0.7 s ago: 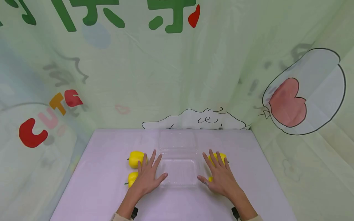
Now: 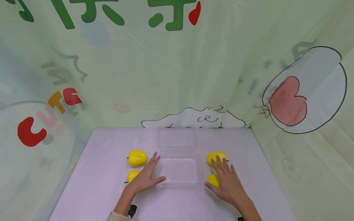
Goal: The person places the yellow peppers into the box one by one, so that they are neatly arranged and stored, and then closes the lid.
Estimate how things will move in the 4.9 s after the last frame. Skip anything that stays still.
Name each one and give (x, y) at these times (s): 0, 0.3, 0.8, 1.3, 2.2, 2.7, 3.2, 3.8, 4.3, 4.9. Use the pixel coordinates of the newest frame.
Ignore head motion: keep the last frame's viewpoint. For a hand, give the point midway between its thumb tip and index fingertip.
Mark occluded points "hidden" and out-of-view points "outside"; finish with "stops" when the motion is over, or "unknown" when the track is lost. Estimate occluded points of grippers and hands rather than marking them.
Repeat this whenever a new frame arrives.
yellow bell pepper: (216, 182) (216, 182) (216, 182) (218, 182) (219, 183) (219, 183) (219, 183) (220, 179) (217, 175) (208, 171)
right hand: (217, 170) (220, 175) (222, 180) (224, 182) (225, 180) (226, 181) (225, 180) (227, 176) (224, 173) (214, 169)

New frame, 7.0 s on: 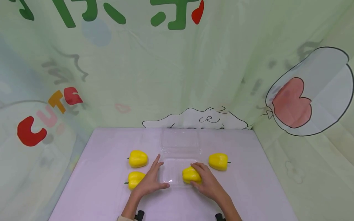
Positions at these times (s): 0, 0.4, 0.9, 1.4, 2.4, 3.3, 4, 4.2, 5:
right hand: (198, 173) (198, 173) (197, 173) (198, 172) (223, 160) (229, 158) stops

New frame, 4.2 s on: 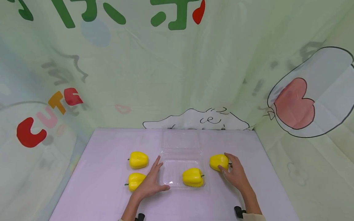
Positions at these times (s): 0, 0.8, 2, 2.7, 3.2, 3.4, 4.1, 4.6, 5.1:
yellow bell pepper: (219, 163) (219, 162) (218, 159) (214, 159) (211, 159) (210, 159) (205, 159) (201, 159) (198, 159)
right hand: (230, 160) (229, 159) (228, 156) (225, 156) (221, 156) (220, 156) (215, 157) (212, 156) (208, 156)

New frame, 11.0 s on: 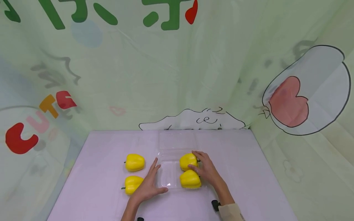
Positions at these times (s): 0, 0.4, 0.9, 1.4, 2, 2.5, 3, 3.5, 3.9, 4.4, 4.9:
right hand: (198, 158) (199, 158) (200, 158) (205, 163) (204, 177) stops

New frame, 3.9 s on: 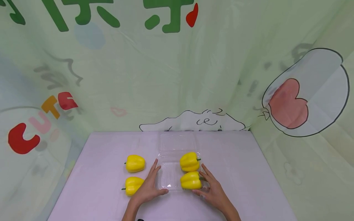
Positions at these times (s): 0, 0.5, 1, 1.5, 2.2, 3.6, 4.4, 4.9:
yellow bell pepper: (135, 186) (135, 186) (135, 186) (135, 186) (136, 186) (137, 185) (148, 176) (163, 175)
left hand: (173, 177) (173, 177) (152, 172) (141, 179) (143, 182) (143, 182) (154, 173) (168, 173)

